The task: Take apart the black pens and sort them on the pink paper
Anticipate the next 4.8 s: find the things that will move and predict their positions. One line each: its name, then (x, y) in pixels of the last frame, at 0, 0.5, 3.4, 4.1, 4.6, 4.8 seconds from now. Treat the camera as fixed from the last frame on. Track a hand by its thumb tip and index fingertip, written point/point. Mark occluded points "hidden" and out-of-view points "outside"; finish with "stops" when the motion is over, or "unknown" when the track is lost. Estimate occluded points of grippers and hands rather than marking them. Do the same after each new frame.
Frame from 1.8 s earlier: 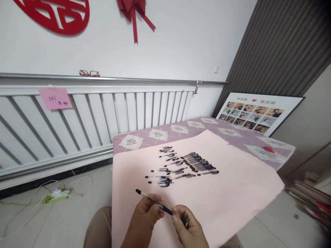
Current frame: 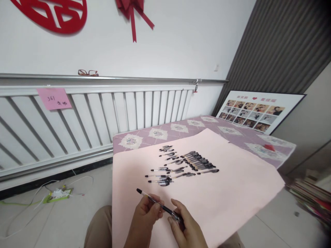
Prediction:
black gel pen with clear barrel: (156, 202) (162, 207) (212, 172) stops
clear pen cap with black clip: (176, 217) (176, 218) (218, 171) stops
left hand: (160, 201)/(158, 199) (167, 211)/(167, 209) unknown
right hand: (172, 216)/(171, 203) (170, 216)/(168, 214) (173, 184)/(170, 183) (167, 185)/(166, 182) (167, 188)/(167, 186) (168, 189)/(166, 185)

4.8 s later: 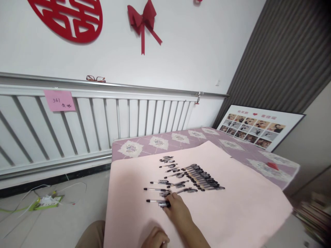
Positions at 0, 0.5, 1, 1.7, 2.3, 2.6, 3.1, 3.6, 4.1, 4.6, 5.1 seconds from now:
black gel pen with clear barrel: (158, 201) (158, 206) (163, 207) (164, 207) (166, 231) (168, 236) (168, 237) (168, 239) (165, 234) (167, 224) (157, 225)
clear pen cap with black clip: (163, 205) (163, 212) (170, 208) (184, 213) (190, 231) (193, 237) (196, 238) (194, 239) (193, 237) (200, 237) (194, 242)
right hand: (167, 206)/(165, 201) (167, 213)/(165, 210) (182, 214)/(178, 215) (180, 210)/(178, 207) (180, 223)/(177, 220) (180, 226)/(180, 231) (182, 227)/(181, 232) (180, 228)/(185, 242) (180, 227)/(183, 239) (186, 225)/(184, 229) (180, 231)/(176, 226)

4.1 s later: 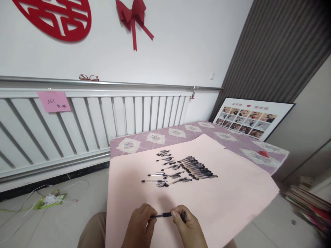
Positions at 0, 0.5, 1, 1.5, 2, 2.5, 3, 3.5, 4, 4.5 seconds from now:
black gel pen with clear barrel: (159, 216) (161, 207) (152, 208) (152, 209) stops
clear pen cap with black clip: (183, 216) (189, 215) (184, 220) (182, 219) (182, 219) (181, 218) (180, 219) stops
left hand: (152, 219)/(158, 220) (147, 210)/(138, 190) (153, 205)/(152, 205) (153, 207)/(152, 206) (154, 209)/(154, 208) (153, 207)/(152, 206) (154, 209)/(153, 208) (152, 207)/(151, 207) (156, 209)/(153, 209) (153, 208)/(151, 207)
right hand: (172, 209)/(175, 219) (178, 206)/(177, 211) (172, 211)/(170, 209) (170, 211)/(170, 215) (171, 210)/(174, 223) (169, 210)/(170, 218) (170, 209)/(172, 222) (166, 213)/(166, 217) (169, 211)/(171, 224) (167, 212)/(167, 221)

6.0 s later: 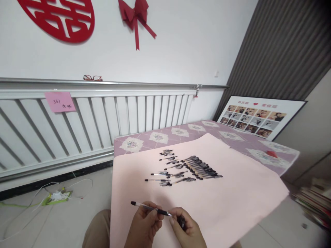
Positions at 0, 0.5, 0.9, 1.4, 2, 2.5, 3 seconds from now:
black gel pen with clear barrel: (151, 209) (153, 210) (153, 209) (151, 207) (149, 206) (156, 212) (159, 214)
clear pen cap with black clip: (181, 221) (179, 221) (184, 221) (185, 215) (176, 216) (174, 220) (176, 220)
left hand: (159, 207)/(155, 207) (162, 213)/(158, 210) (157, 206)/(156, 207) (155, 204)/(152, 204) (153, 203)/(149, 202) (159, 209)/(155, 210) (161, 211)/(158, 211)
right hand: (170, 215)/(169, 216) (169, 215)/(170, 219) (172, 213)/(171, 215) (179, 208)/(177, 206) (174, 216)/(170, 210) (168, 217)/(166, 219) (169, 216)/(169, 211)

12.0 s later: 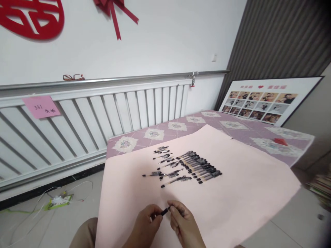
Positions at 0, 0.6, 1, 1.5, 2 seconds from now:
black gel pen with clear barrel: (156, 216) (157, 220) (141, 209) (136, 208) (136, 208)
clear pen cap with black clip: (180, 213) (179, 213) (175, 190) (162, 180) hidden
left hand: (159, 217)/(162, 216) (158, 222)/(161, 219) (144, 207)/(145, 207) (140, 206)/(140, 206) (141, 205)/(140, 206)
right hand: (171, 204)/(169, 202) (168, 206)/(169, 212) (170, 187)/(166, 186) (162, 179)/(161, 181) (161, 179)/(160, 182)

